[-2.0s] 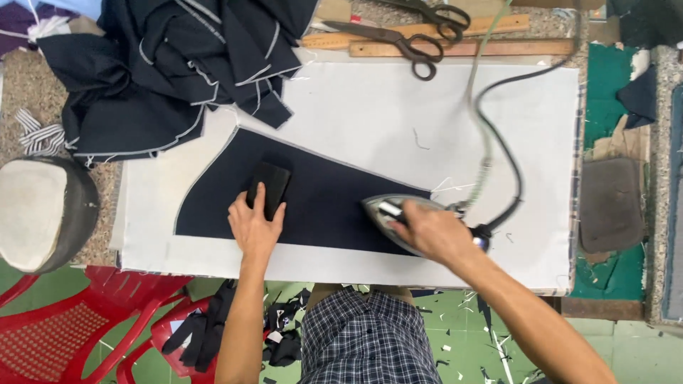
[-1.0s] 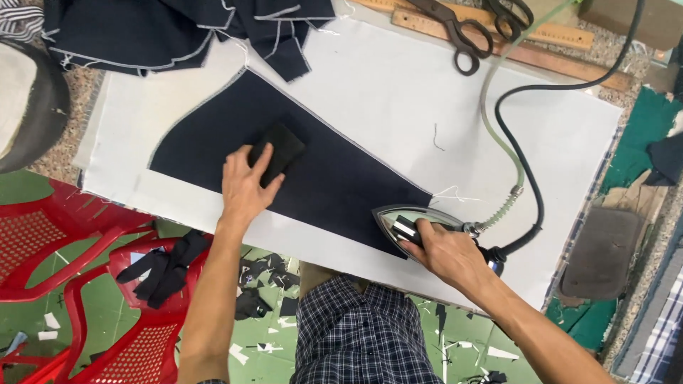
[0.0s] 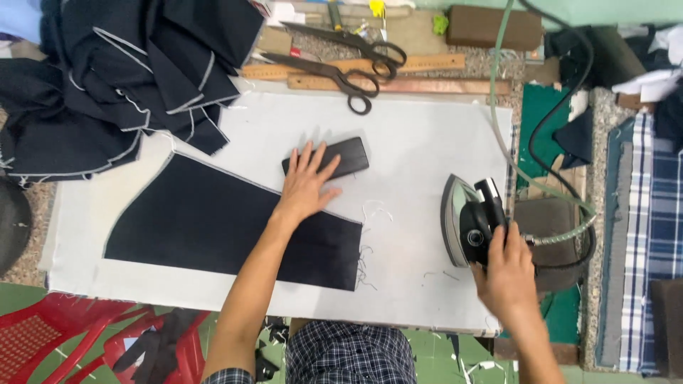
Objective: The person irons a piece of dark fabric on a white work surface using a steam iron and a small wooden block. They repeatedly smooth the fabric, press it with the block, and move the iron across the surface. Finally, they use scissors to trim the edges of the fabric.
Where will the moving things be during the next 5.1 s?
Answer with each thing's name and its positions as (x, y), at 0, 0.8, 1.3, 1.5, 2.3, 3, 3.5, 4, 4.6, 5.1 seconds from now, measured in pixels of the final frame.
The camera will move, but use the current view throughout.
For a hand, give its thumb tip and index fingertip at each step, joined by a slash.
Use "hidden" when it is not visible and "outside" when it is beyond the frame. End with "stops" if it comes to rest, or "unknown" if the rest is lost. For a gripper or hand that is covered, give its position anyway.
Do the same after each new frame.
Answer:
black tailor's scissors: (357, 45) (334, 40) (320, 86) (297, 141) (211, 140) (226, 142) (305, 186) (370, 324) (353, 364) (348, 354)
pile of dark fabric pieces: (128, 80) (128, 80) (128, 80) (121, 67) (131, 66) (124, 65) (122, 56) (169, 119) stops
left hand: (339, 189)/(339, 156) (234, 272)/(199, 258) (180, 173)/(172, 160) (198, 140)/(199, 115) (190, 95)/(198, 80) (191, 96)/(197, 82) (187, 93)/(193, 79) (231, 158)/(229, 149) (337, 293)/(338, 272) (344, 286)/(347, 284)
right hand: (474, 266)/(501, 229) (385, 86)/(366, 37) (341, 128)/(348, 119) (325, 180)/(330, 169) (247, 158)/(265, 168) (258, 166)/(275, 159) (323, 239)/(325, 232) (355, 361)/(353, 348) outside outside

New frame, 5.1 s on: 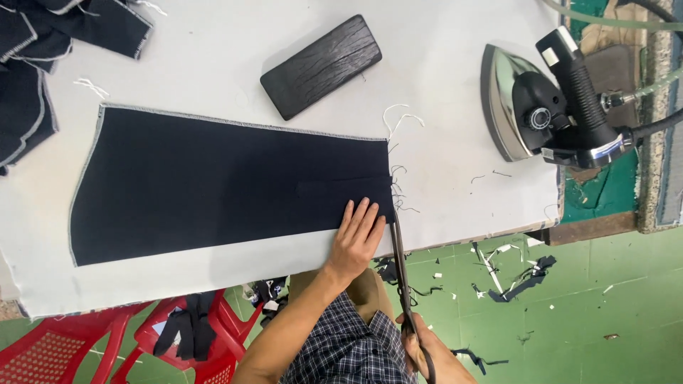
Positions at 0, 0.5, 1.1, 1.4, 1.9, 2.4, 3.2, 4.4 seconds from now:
black tailor's scissors: (404, 293) (400, 291) (403, 289) (396, 273) (395, 267) (393, 249) (393, 236) (506, 296)
left hand: (380, 222)/(384, 219) (380, 223)/(384, 221) (380, 222)/(384, 221) (379, 224)/(383, 223) (378, 226)/(382, 223) (375, 227)/(381, 225) (373, 227)/(380, 225) (446, 316)/(477, 294)
right hand: (402, 331)/(392, 325) (394, 320)/(388, 319) (398, 325)/(388, 320) (390, 301)/(384, 299) (386, 297)/(381, 291) (381, 280)/(380, 276) (385, 267)/(380, 264) (472, 338)/(468, 312)

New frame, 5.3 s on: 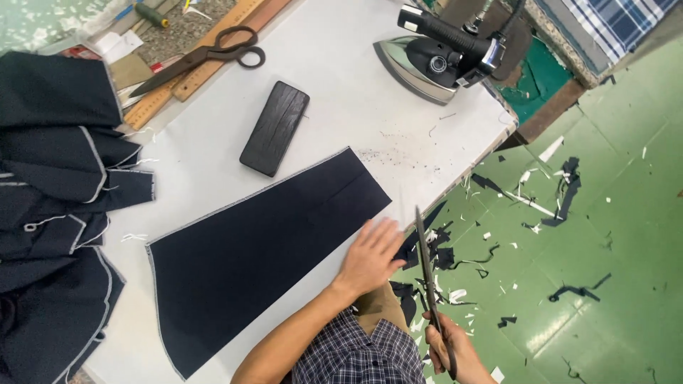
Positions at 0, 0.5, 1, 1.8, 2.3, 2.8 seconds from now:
black tailor's scissors: (431, 293) (407, 276) (412, 276) (313, 101) (196, 32) (214, 24)
left hand: (407, 264)/(404, 233) (380, 249)/(369, 214) (379, 248)/(368, 215) (287, 314)/(339, 224) (282, 326)/(268, 326) (256, 331)/(241, 327)
right hand: (427, 326)/(419, 319) (403, 309)/(397, 310) (398, 300)/(396, 308) (343, 136)/(342, 101) (239, 44)/(221, 12) (267, 21)/(244, 8)

